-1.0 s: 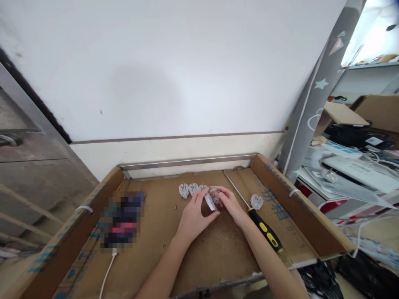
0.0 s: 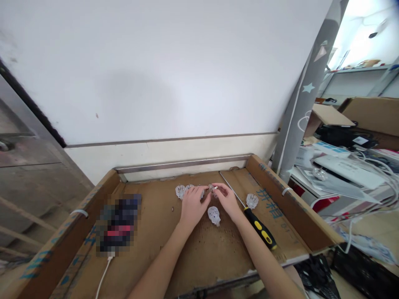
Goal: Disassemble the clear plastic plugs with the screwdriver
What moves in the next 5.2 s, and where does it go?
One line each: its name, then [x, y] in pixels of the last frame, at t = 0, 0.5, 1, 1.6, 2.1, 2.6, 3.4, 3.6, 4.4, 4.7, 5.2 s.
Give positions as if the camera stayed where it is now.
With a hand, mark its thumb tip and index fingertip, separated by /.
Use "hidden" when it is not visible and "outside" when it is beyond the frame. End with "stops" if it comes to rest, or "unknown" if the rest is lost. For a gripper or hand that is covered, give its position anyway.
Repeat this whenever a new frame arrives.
clear plastic plug cover: [210, 190] [206, 191] [205, 192] [205, 191] [210, 188] [207, 192] [216, 187] [217, 188] [217, 189] [217, 196] [217, 198]
left hand: [208, 194]/[209, 190] [204, 196]/[206, 192] [206, 196]/[206, 194] [205, 197]/[205, 198] [206, 200]/[206, 201] [206, 197]/[203, 197] [206, 199]/[206, 199] [198, 197]/[199, 193] [180, 202]/[181, 202] [179, 202]/[178, 202] [196, 208]/[196, 210]

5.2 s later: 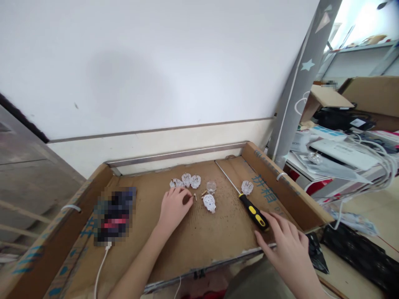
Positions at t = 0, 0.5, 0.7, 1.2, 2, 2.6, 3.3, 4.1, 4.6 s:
black and yellow screwdriver: [247, 205] [297, 190] [281, 174] [255, 151] [247, 158] [252, 162] [240, 169] [248, 167] [246, 168]
clear plastic plug cover: [211, 187] [211, 187] [211, 187] [211, 187] [218, 195] stops
left hand: [190, 197]/[190, 200] [176, 183]/[177, 179] [175, 180]/[178, 175] [195, 179]/[194, 177] [220, 195]/[221, 196] [223, 198]/[223, 196] [221, 198]/[223, 196] stops
right hand: [258, 230]/[261, 212] [336, 195]/[336, 177] [314, 144]/[307, 155] [257, 112]/[261, 128] [246, 124]/[248, 139] [263, 119]/[265, 141] [242, 128]/[244, 149] [254, 123]/[256, 146] [257, 127]/[258, 147]

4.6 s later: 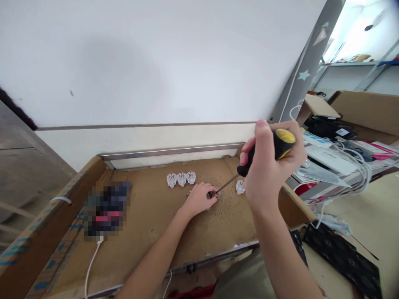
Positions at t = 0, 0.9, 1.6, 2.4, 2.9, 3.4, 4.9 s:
black and yellow screwdriver: [247, 166] [260, 168] [248, 158] [249, 154] [244, 157] [244, 155] [247, 162]
right hand: [262, 128]/[261, 147] [285, 126]/[285, 147] [256, 115]/[264, 131] [261, 114]/[256, 126] [244, 122]/[254, 133] [240, 127]/[245, 126] [263, 125]/[256, 139]

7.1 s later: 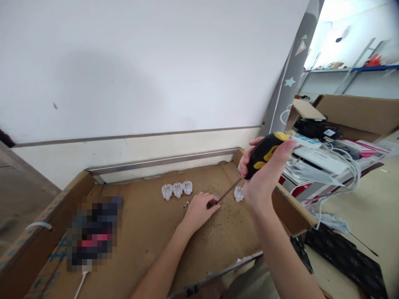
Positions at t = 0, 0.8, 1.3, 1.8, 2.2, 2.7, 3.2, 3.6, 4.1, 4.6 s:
black and yellow screwdriver: [252, 169] [254, 169] [247, 171] [240, 161] [246, 159] [233, 161] [242, 154] [247, 159] [246, 159] [234, 158]
right hand: [295, 142]/[253, 146] [304, 144]/[256, 147] [285, 145]/[243, 154] [262, 130]/[246, 140] [274, 126]/[257, 136] [232, 126]/[236, 136] [240, 130]/[235, 125] [243, 122]/[243, 124] [246, 137]/[244, 128] [241, 165]/[230, 146]

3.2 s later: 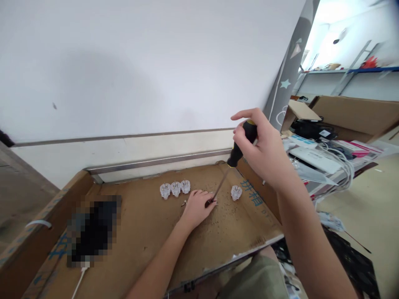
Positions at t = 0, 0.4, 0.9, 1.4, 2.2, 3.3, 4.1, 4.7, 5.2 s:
black and yellow screwdriver: [236, 154] [241, 159] [241, 159] [230, 158] [226, 160] [235, 165] [231, 163] [229, 168] [237, 163]
right hand: [235, 131]/[230, 126] [237, 124]/[238, 126] [240, 138]/[239, 129] [236, 164]/[226, 147] [229, 162]/[220, 144] [239, 164]/[229, 146] [237, 164]/[223, 149] [237, 167]/[219, 152] [248, 163]/[237, 154]

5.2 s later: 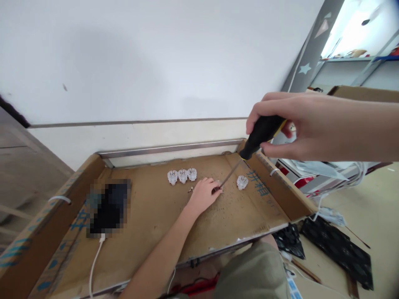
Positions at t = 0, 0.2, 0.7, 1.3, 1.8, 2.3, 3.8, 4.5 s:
black and yellow screwdriver: [251, 147] [253, 145] [247, 150] [246, 147] [240, 145] [288, 185] [238, 199] [238, 199]
left hand: [222, 191]/[220, 192] [222, 191]/[221, 192] [221, 190]/[221, 192] [218, 191]/[217, 192] [215, 185]/[215, 187] [203, 177]/[204, 177] [203, 184]/[207, 186] [204, 181]/[206, 182]
right hand: [264, 147]/[251, 137] [264, 145]/[255, 132] [254, 151]/[246, 139] [251, 148]/[245, 137] [242, 148]/[237, 136] [305, 193]/[316, 180] [237, 200]/[236, 197] [236, 199]/[237, 199]

